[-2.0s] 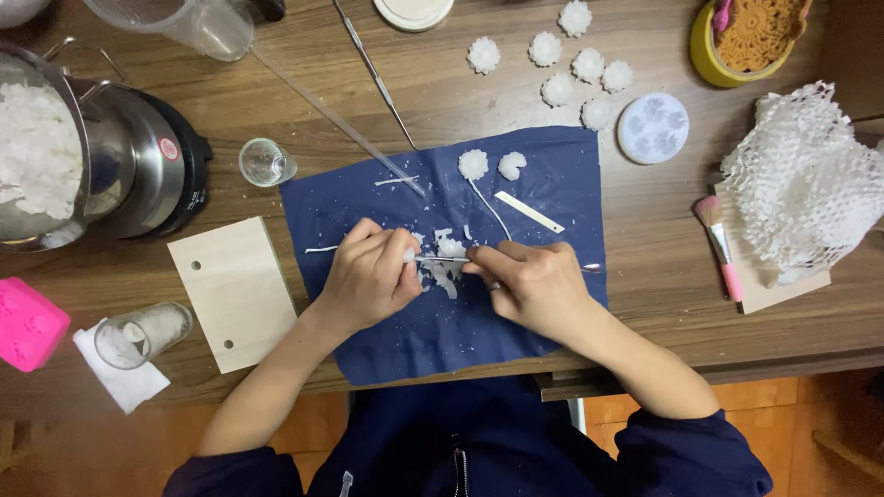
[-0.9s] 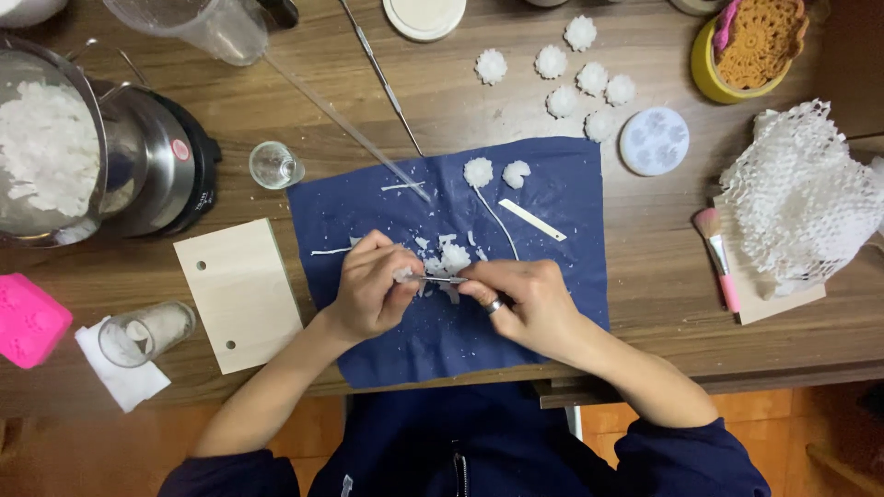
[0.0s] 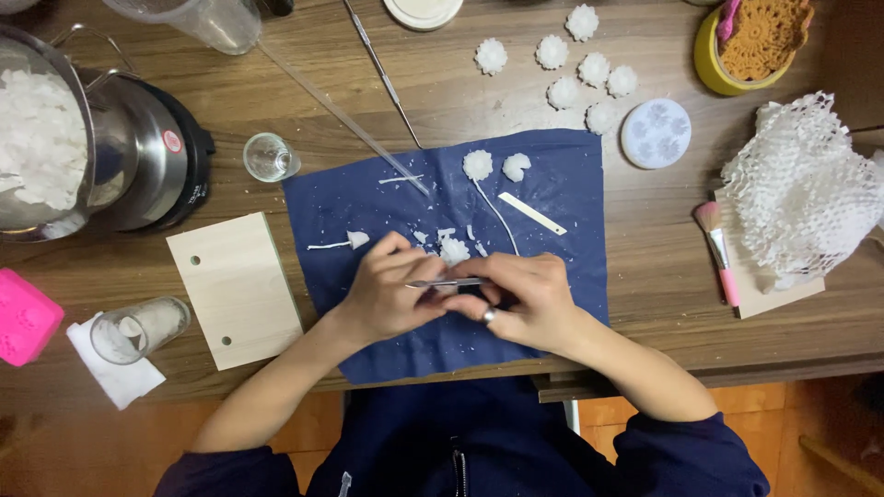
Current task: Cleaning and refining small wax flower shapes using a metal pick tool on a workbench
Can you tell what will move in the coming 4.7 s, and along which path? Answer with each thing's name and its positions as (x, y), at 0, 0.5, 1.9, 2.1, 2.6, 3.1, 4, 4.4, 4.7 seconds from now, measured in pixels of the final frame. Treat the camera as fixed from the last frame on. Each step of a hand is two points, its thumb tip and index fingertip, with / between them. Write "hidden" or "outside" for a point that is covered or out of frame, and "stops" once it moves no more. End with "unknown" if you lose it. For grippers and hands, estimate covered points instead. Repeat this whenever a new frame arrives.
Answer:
metal pick tool with spoon end: (477, 282) (479, 273) (523, 265) (521, 269) (528, 278) (525, 282) (512, 271) (524, 264) (525, 261)
left hand: (457, 294)/(436, 281) (456, 279)/(455, 276) (426, 264)/(428, 281) (419, 261)/(430, 282) (430, 272)/(443, 277) (431, 269)/(445, 272) (425, 246)/(432, 244) (427, 265)/(448, 263) (411, 261)/(438, 253)
right hand: (451, 300)/(454, 278) (457, 283)/(462, 274) (477, 265)/(468, 263) (475, 267)/(466, 265) (493, 285)/(463, 264) (496, 291)/(458, 266) (467, 266)/(457, 267) (469, 269)/(469, 265) (466, 268)/(471, 262)

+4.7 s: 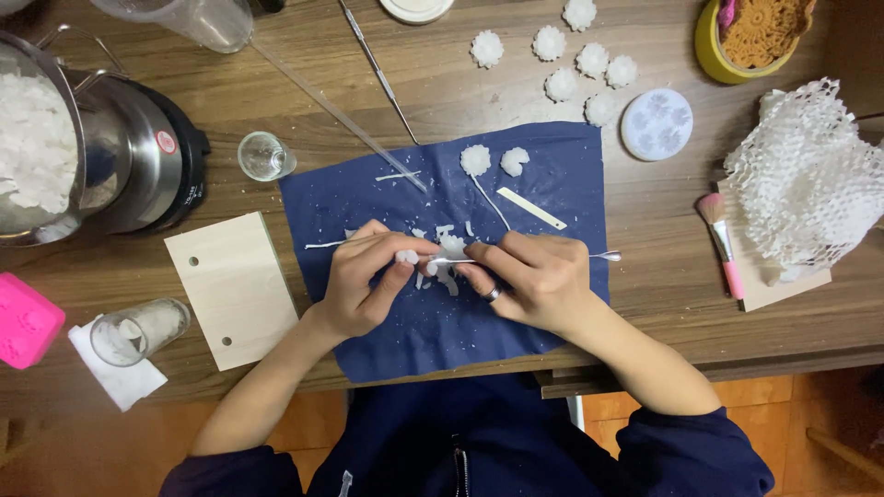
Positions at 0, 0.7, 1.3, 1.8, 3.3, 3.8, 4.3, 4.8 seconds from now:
metal pick tool with spoon end: (525, 258) (528, 257) (529, 260) (493, 295) (500, 313) (493, 332) (509, 298) (499, 291)
small white wax piece: (406, 257) (425, 266) (425, 261) (446, 290) (452, 302) (441, 334) (428, 284) (423, 270)
left hand: (408, 259)/(436, 251) (431, 270)/(444, 264) (433, 261)/(450, 246) (446, 295)/(440, 294) (462, 313)/(431, 347) (451, 345)/(409, 360) (449, 303)/(443, 291) (440, 271)/(424, 286)
right hand: (464, 266)/(470, 260) (474, 263)/(475, 255) (474, 267)/(475, 259) (463, 305)/(452, 289) (465, 308)/(457, 305) (460, 326)/(444, 325) (461, 312)/(448, 293) (452, 283)/(449, 267)

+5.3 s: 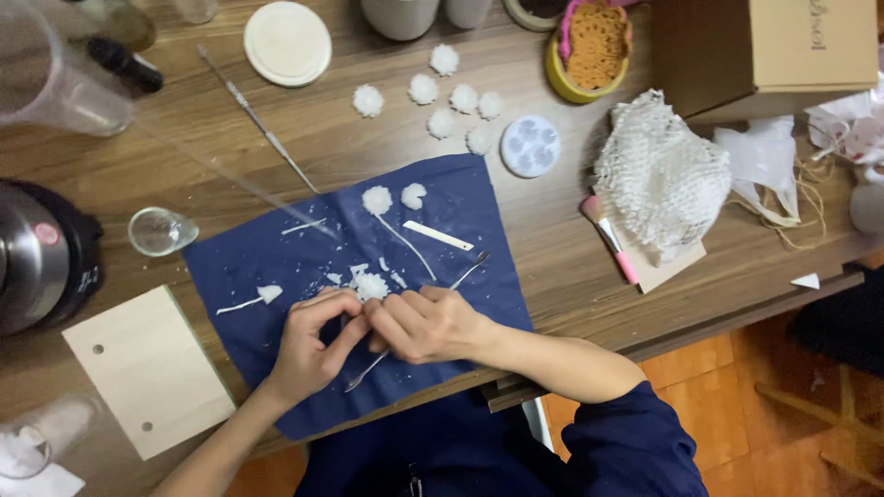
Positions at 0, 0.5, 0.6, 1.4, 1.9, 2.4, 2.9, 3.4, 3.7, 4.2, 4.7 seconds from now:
metal pick tool with spoon end: (417, 322) (413, 288) (406, 298) (414, 321) (390, 315) (388, 324) (390, 323) (398, 312) (397, 307) (400, 316) (436, 288)
small white wax piece: (332, 299) (326, 286) (325, 288) (331, 310) (350, 318) (354, 330) (354, 330) (342, 314) (348, 313) hidden hidden
left hand: (372, 312)/(363, 331) (314, 290)/(329, 296) (318, 291)/(334, 297) (336, 317)/(336, 311) (343, 323)/(351, 320) (351, 327)/(356, 330) (346, 325)/(350, 326) (337, 311)/(338, 316) (344, 318)/(342, 325) (350, 312)/(354, 323) (343, 313)/(334, 323)
right hand: (371, 335)/(372, 306) (378, 295)/(365, 279) (387, 300)/(372, 298) (371, 352)/(380, 344) (375, 321)/(351, 302) (368, 332)/(346, 323) (364, 324)/(346, 319) (376, 311)/(347, 284) (375, 314)/(349, 306) (370, 334)/(352, 303) (376, 311)/(391, 287)

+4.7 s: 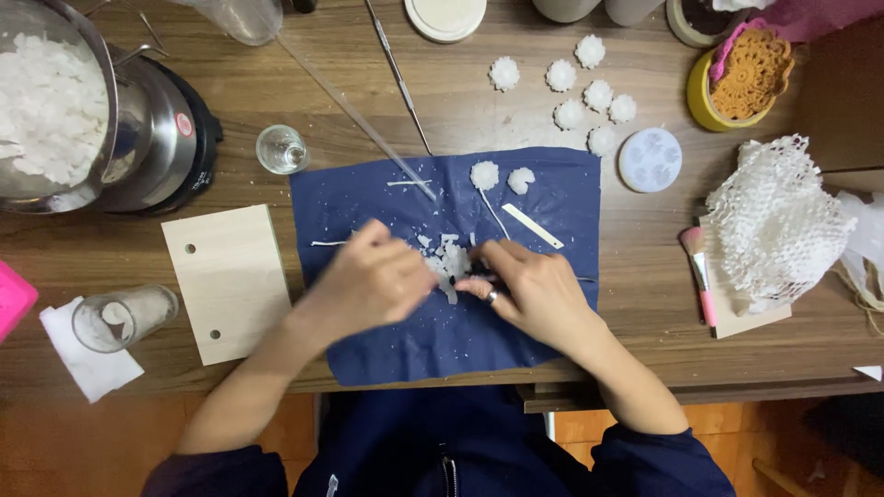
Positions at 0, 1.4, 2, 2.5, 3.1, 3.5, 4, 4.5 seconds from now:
metal pick tool with spoon end: (525, 277) (522, 272) (532, 277) (530, 273) (529, 283) (512, 291) (498, 303) (515, 293)
white wax piece with short wick: (338, 243) (421, 272) (431, 277) (432, 265) (443, 281) (442, 283) (431, 257) (434, 287)
left hand: (427, 278)/(416, 285) (446, 267)/(456, 242) (458, 294)/(433, 269) (442, 278)/(432, 267) (448, 305)/(431, 273) (432, 290)/(434, 253) (411, 255)/(420, 234) (427, 288)/(416, 267)
right hand: (462, 284)/(477, 266) (472, 268)/(460, 250) (480, 281)/(462, 263) (488, 282)/(473, 266) (487, 301)/(477, 286) (479, 309)/(473, 290) (450, 324)/(463, 323) (574, 252)/(544, 244)

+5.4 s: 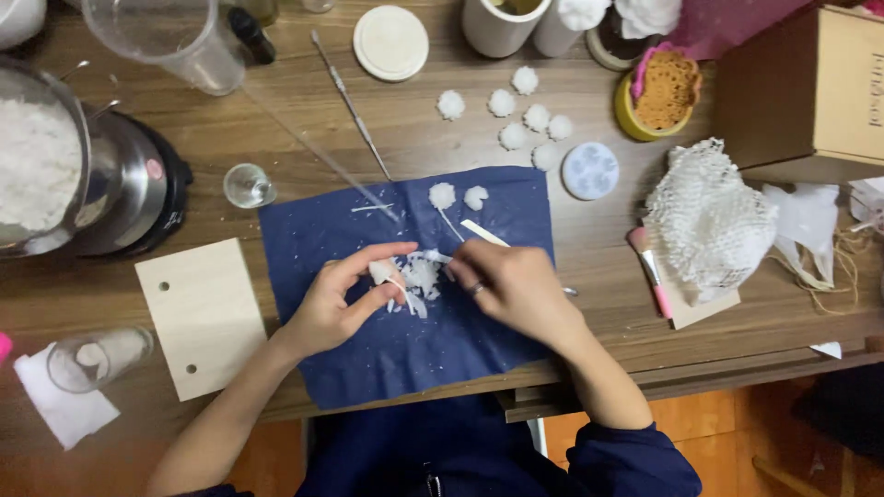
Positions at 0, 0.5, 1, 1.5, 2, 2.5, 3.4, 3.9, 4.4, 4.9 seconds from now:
metal pick tool with spoon end: (497, 273) (473, 285) (468, 291) (460, 298) (457, 296) (447, 298) (453, 297) (451, 297) (456, 287) (462, 286)
white wax piece with short wick: (381, 272) (383, 281) (389, 295) (378, 295) (385, 309) (385, 306) (392, 307) (384, 302) (370, 275) (383, 278)
left hand: (397, 284)/(414, 248) (404, 293)/(396, 289) (411, 310)/(405, 299) (394, 317)/(414, 264) (402, 328)/(401, 311) (396, 323)/(405, 308) (403, 326)/(409, 294) (391, 300)/(391, 286) (359, 264)/(383, 298) (383, 270)/(390, 301)
right hand: (454, 272)/(455, 268) (433, 289)/(423, 286) (431, 295)/(420, 292) (429, 304)/(415, 299) (434, 304)/(427, 303) (424, 303)/(422, 312) (438, 300)/(438, 308) (430, 301)/(428, 308) (433, 291)/(430, 288) (434, 289)/(413, 266)

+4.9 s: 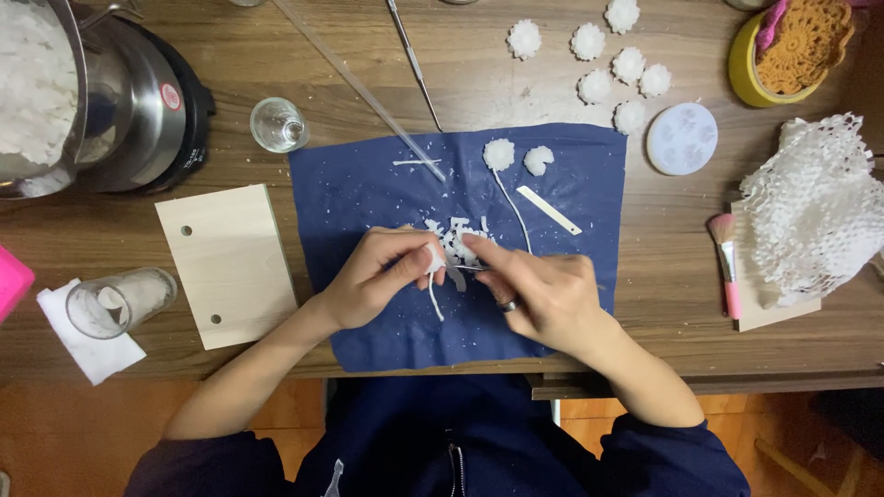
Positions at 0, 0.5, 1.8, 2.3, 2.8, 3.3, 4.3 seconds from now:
metal pick tool with spoon end: (522, 275) (524, 283) (504, 285) (494, 295) (496, 297) (496, 295) (511, 301)
white wax piece with short wick: (434, 258) hidden (444, 267) (431, 284) (427, 290) (424, 293) (433, 287)
left hand: (436, 251)/(438, 283) (442, 260)/(456, 232) (464, 286)/(467, 254) (469, 298)/(459, 272) (463, 296)/(451, 277) (461, 289)/(446, 281) (461, 305)/(459, 266)
right hand: (488, 274)/(467, 246) (502, 276)/(459, 249) (473, 286)/(464, 283) (466, 295)/(459, 302) (465, 297)/(458, 302) (465, 297)/(454, 299) (478, 301)/(473, 322)

